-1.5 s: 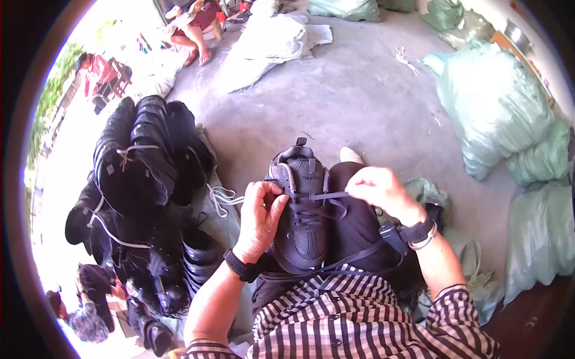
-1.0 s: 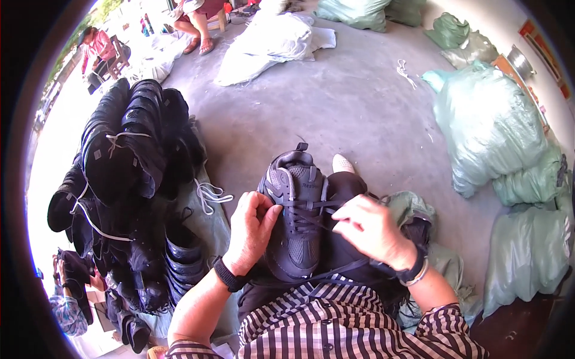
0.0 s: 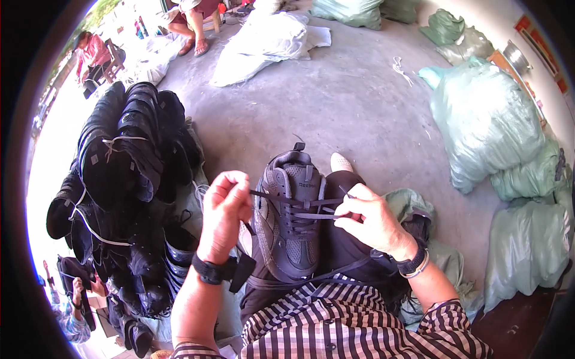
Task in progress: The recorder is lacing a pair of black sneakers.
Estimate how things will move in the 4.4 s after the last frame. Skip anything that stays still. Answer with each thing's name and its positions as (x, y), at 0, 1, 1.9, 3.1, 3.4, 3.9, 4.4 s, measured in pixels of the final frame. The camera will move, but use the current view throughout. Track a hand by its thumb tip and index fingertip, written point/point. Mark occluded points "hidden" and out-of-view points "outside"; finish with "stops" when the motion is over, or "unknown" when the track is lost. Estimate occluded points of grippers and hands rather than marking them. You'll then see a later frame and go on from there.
black shoelace: (301, 207) (299, 209) (299, 212) (301, 212) (302, 213) (298, 220) (302, 217)
left hand: (245, 180)/(245, 179) (224, 209)/(230, 203) (268, 208)/(270, 209) (279, 202)/(276, 210) (284, 201)/(275, 199) (274, 208)/(278, 197) (301, 179)/(299, 185)
right hand: (340, 219)/(340, 215) (375, 187)/(370, 183) (328, 204)/(331, 202) (329, 208)/(329, 205) (329, 204)/(328, 197) (322, 205)/(325, 200) (320, 171)/(321, 175)

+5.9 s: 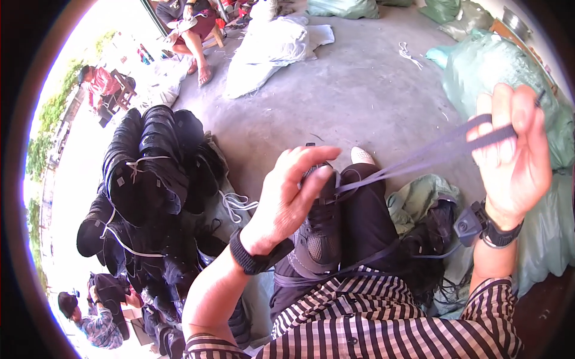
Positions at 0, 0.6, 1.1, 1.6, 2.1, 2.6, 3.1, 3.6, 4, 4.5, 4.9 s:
black sneaker upper with lace: (316, 220) (308, 215) (311, 213) (313, 214) (311, 214) (311, 213) (309, 213) (311, 213) (311, 213) (306, 216) (303, 215)
black shoelace: (346, 188) (313, 201) (316, 204) (318, 207) (319, 202) (317, 203) (317, 201) (317, 198) (317, 199) (311, 208) (308, 212)
left hand: (328, 169)/(332, 156) (188, 168)/(198, 158) (278, 218)/(285, 211) (300, 189)/(301, 182) (291, 214)/(279, 204) (272, 202)/(270, 205) (251, 181)/(253, 178) (207, 172)/(211, 167) (181, 180)/(188, 178) (147, 220)/(150, 228) (213, 194)/(219, 192)
right hand: (539, 108)/(521, 132) (493, 128)/(490, 126) (345, 188)/(346, 185) (326, 188)/(329, 183) (380, 157)/(377, 161) (345, 202)/(345, 197) (354, 199)/(353, 194) (348, 187)/(355, 183) (358, 174)/(365, 179) (386, 194)/(384, 198) (355, 188)/(356, 184)

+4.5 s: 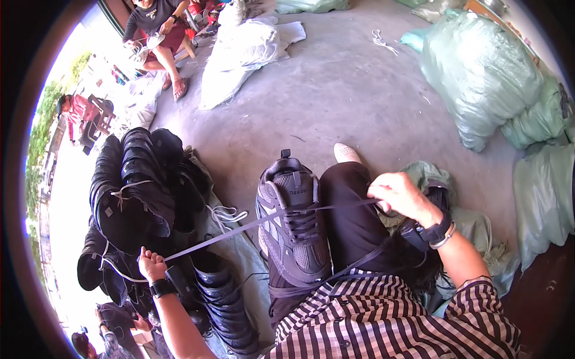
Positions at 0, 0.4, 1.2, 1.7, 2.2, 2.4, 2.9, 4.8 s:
black shoelace: (296, 214) (293, 219) (294, 219) (296, 221) (298, 223) (298, 226) (301, 220) (297, 209)
left hand: (141, 244)/(145, 251) (198, 212)/(204, 209) (267, 213)/(270, 229) (272, 204)/(263, 212) (265, 217)/(274, 197) (268, 217)/(267, 206) (293, 193)/(288, 191) (198, 201)/(211, 195)
right hand: (371, 191)/(369, 195) (337, 190)/(338, 186) (316, 196)/(318, 198) (322, 195)/(322, 194) (322, 198)/(323, 196) (320, 200)/(319, 199) (311, 191)/(316, 189) (372, 136)/(368, 137)

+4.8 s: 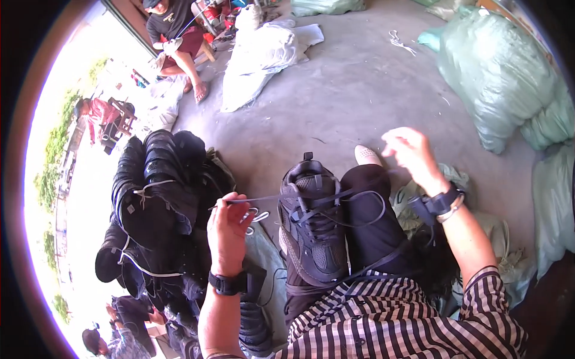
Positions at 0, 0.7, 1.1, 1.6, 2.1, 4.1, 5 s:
black shoelace: (316, 210) (313, 217) (314, 217) (318, 213) (319, 212) (315, 220) (331, 210)
left hand: (219, 201)/(233, 196) (166, 219)/(172, 210) (254, 210)/(262, 210) (295, 215)/(282, 205) (291, 222)/(287, 212) (292, 199)/(293, 205) (298, 202)/(301, 211)
right hand: (390, 139)/(386, 139) (341, 191)/(348, 189) (339, 194)/(346, 194) (344, 196)/(339, 188) (343, 191)/(342, 191) (308, 195)/(305, 191) (373, 157)/(375, 154)

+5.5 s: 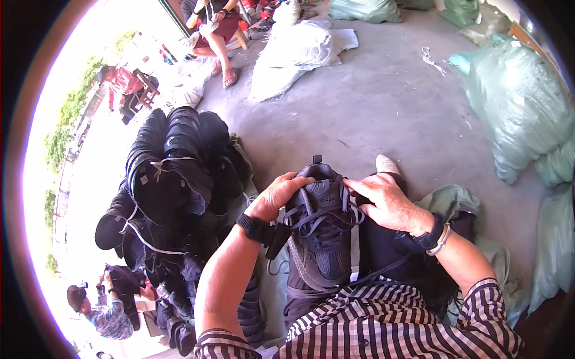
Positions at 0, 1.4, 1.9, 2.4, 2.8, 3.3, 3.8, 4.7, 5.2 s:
black sneaker upper with lace: (323, 226) (301, 203) (243, 183) (294, 183) (307, 172) (323, 167) (314, 173) (277, 166) (218, 194)
black shoelace: (325, 219) (286, 213) (223, 196) (277, 194) (302, 164) (317, 161) (308, 165) (260, 178) (211, 218)
unlaced black sneaker upper: hidden (342, 254) (344, 250) (356, 251) (381, 223) (359, 228) (352, 227) (390, 154) (337, 129)
left hand: (310, 177)/(311, 176) (254, 213)/(269, 200) (210, 230)/(224, 206) (255, 212)/(274, 194) (278, 187)/(284, 183) (300, 187)/(301, 185) (290, 195)/(288, 191) (242, 203)/(261, 181) (208, 233)/(218, 213)
right hand: (364, 207)/(348, 181) (338, 181)/(327, 175) (376, 221)/(339, 199) (384, 229)/(363, 192) (395, 181)/(387, 155) (365, 212)/(362, 173) (364, 207)/(349, 175) (411, 124)/(407, 87) (364, 137)/(341, 87)

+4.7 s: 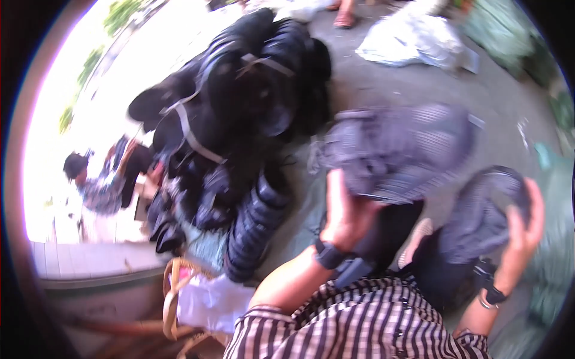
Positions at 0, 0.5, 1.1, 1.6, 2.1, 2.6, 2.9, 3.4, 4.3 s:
black sneaker upper with lace: (397, 153) (318, 137) (311, 97) (372, 199) hidden hidden hidden hidden hidden
black shoelace: (373, 151) (296, 157) (275, 104) hidden hidden hidden hidden hidden hidden
unlaced black sneaker upper: (485, 215) (483, 183) (474, 276) (426, 216) (388, 213) (402, 220) (402, 223) (403, 224) (404, 229)
left hand: (340, 163)/(370, 153) (282, 171)/(307, 157) (264, 130)/(280, 113) (384, 153)/(388, 158) (383, 157)/(387, 161) (410, 220)/(412, 161) (410, 231)/(422, 176) (416, 232)/(426, 174) (411, 232)/(431, 172)
right hand: (514, 210)/(530, 181) (494, 201)/(518, 164) (491, 265)/(479, 251) (466, 184)/(458, 168) (434, 180)/(437, 189) (445, 184)/(450, 174) (439, 212)/(441, 204) (430, 201)/(439, 193) (435, 198)/(428, 185)

